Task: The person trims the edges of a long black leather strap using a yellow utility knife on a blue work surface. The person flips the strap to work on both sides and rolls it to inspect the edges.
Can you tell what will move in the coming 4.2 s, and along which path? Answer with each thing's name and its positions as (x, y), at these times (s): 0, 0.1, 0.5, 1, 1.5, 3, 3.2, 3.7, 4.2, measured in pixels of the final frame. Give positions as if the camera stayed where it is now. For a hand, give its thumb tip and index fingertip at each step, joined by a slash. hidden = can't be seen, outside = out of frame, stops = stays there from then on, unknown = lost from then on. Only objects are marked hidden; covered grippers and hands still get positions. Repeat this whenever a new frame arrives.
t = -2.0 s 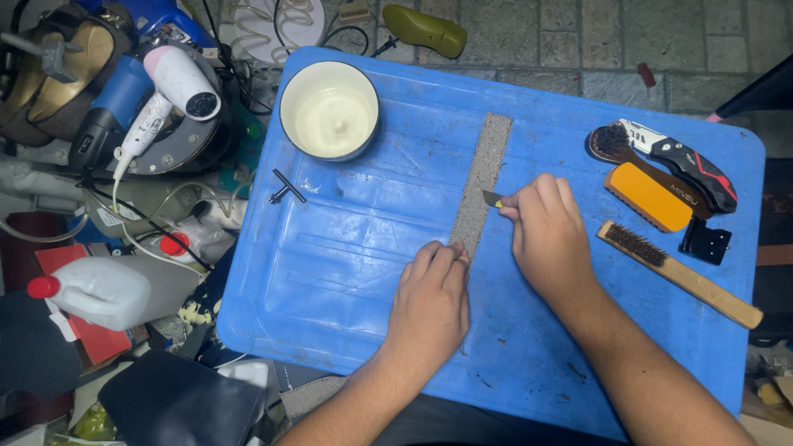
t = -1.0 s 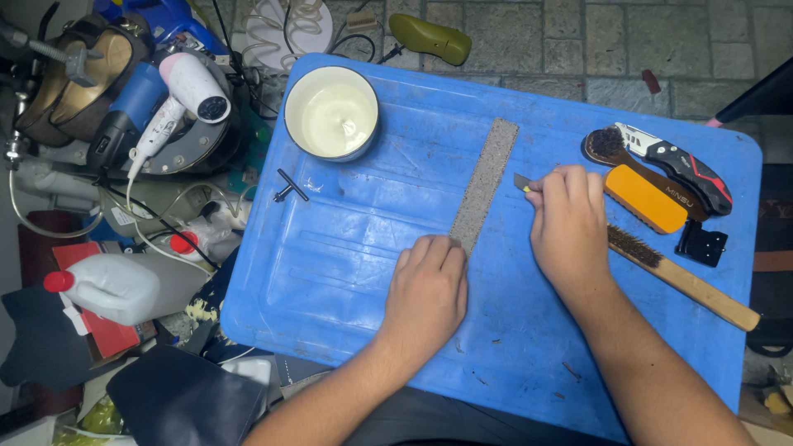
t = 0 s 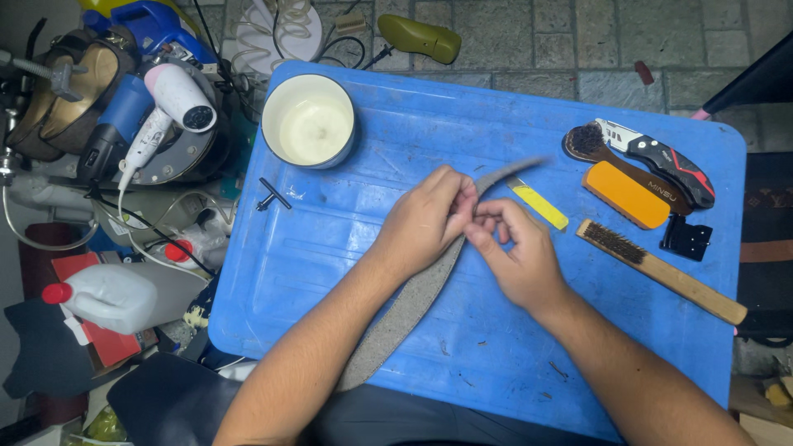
long black leather strap with grey backing: (431, 275) (432, 279) (458, 278) (462, 274) (440, 274) (442, 269) (438, 268) (402, 263) (398, 262)
yellow utility knife: (539, 204) (539, 204) (539, 204) (539, 204) (539, 204) (539, 204) (539, 204) (539, 204) (523, 216)
left hand: (473, 207)/(464, 197) (476, 212)/(468, 202) (473, 221)/(471, 215) (435, 188)/(433, 193) (474, 227)/(474, 210) (454, 214)/(455, 210) (462, 218)/(461, 207) (450, 217)/(457, 199) (441, 203)/(439, 183)
right hand: (471, 233)/(478, 219) (462, 240)/(471, 217) (480, 235)/(486, 226) (482, 239)/(487, 227) (480, 234)/(486, 214) (483, 236)/(481, 223) (484, 234)/(482, 223) (498, 221)/(506, 199) (523, 227)/(528, 199)

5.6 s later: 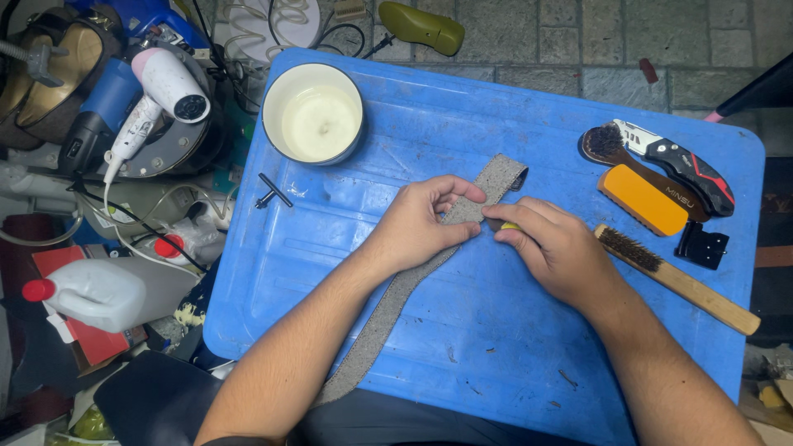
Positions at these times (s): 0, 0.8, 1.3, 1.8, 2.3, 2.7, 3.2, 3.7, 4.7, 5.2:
long black leather strap with grey backing: (416, 271) (447, 267) (446, 271) (431, 272) (416, 282) (437, 283) (423, 292) (429, 287) (436, 293) (419, 285)
yellow utility knife: (509, 227) (514, 221) (545, 204) (546, 207) (557, 211) (544, 210) (546, 217) (564, 192) (519, 242) (544, 210)
left hand: (477, 232)/(480, 201) (485, 224)/(460, 187) (487, 238)/(462, 204) (478, 240)/(482, 196) (475, 257)/(490, 204) (495, 240)/(495, 206) (483, 215)/(492, 210) (477, 208)/(482, 210) (482, 201)/(483, 200) (475, 202)/(468, 191)
right hand: (496, 237)/(489, 213) (497, 219)/(493, 198) (526, 196)/(527, 175) (525, 204)/(524, 181) (534, 203)/(545, 163) (526, 215)/(515, 181) (519, 213)/(526, 184) (557, 194)/(560, 184) (520, 214)/(507, 204) (528, 213)/(526, 192)

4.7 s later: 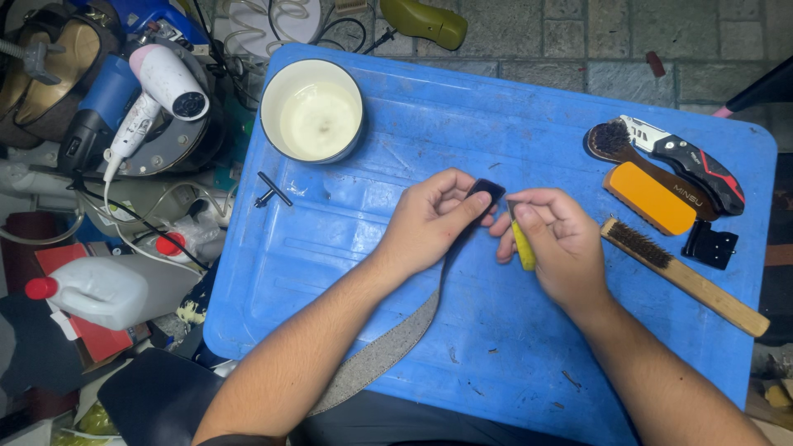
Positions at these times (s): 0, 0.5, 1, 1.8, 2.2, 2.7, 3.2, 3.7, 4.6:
long black leather strap with grey backing: (436, 291) (419, 283) stops
yellow utility knife: (522, 240) (547, 207) (532, 220) (536, 216) (528, 218) (526, 219) (532, 213) (519, 225) (521, 221)
left hand: (484, 198)/(485, 197) (477, 199)/(470, 188) (474, 198)/(464, 183) (487, 212)/(473, 185) (482, 207)/(469, 177) (482, 208)/(468, 182) (480, 207)/(465, 184) (476, 201)/(465, 177) (477, 197)/(460, 176)
right hand: (523, 211)/(509, 201) (531, 211)/(529, 189) (507, 226)/(513, 195) (508, 214)/(515, 187) (503, 225)/(508, 194) (500, 223)/(502, 199) (515, 205)/(522, 180) (494, 227)/(501, 197) (495, 222)/(500, 196)

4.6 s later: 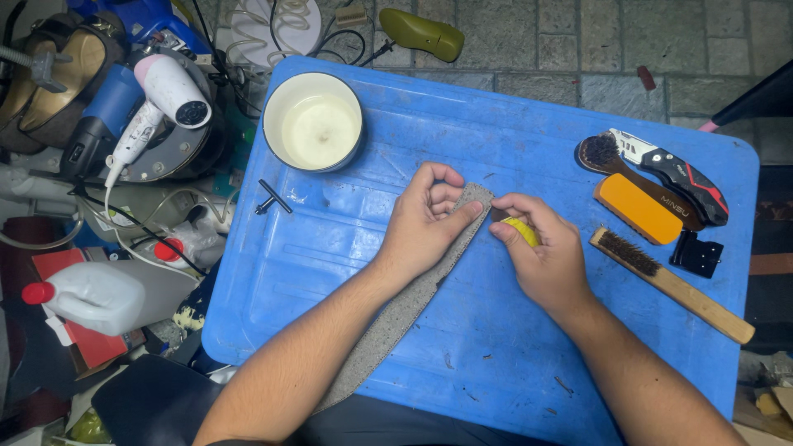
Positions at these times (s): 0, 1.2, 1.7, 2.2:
yellow utility knife: (519, 228) (518, 228) (521, 225) (568, 207)
left hand: (477, 204)/(460, 184) (476, 205)/(453, 194) (478, 205)/(452, 201) (473, 219)/(455, 210)
right hand: (494, 228)/(499, 204) (492, 226)/(496, 205) (500, 214)/(509, 194) (550, 190)/(564, 172)

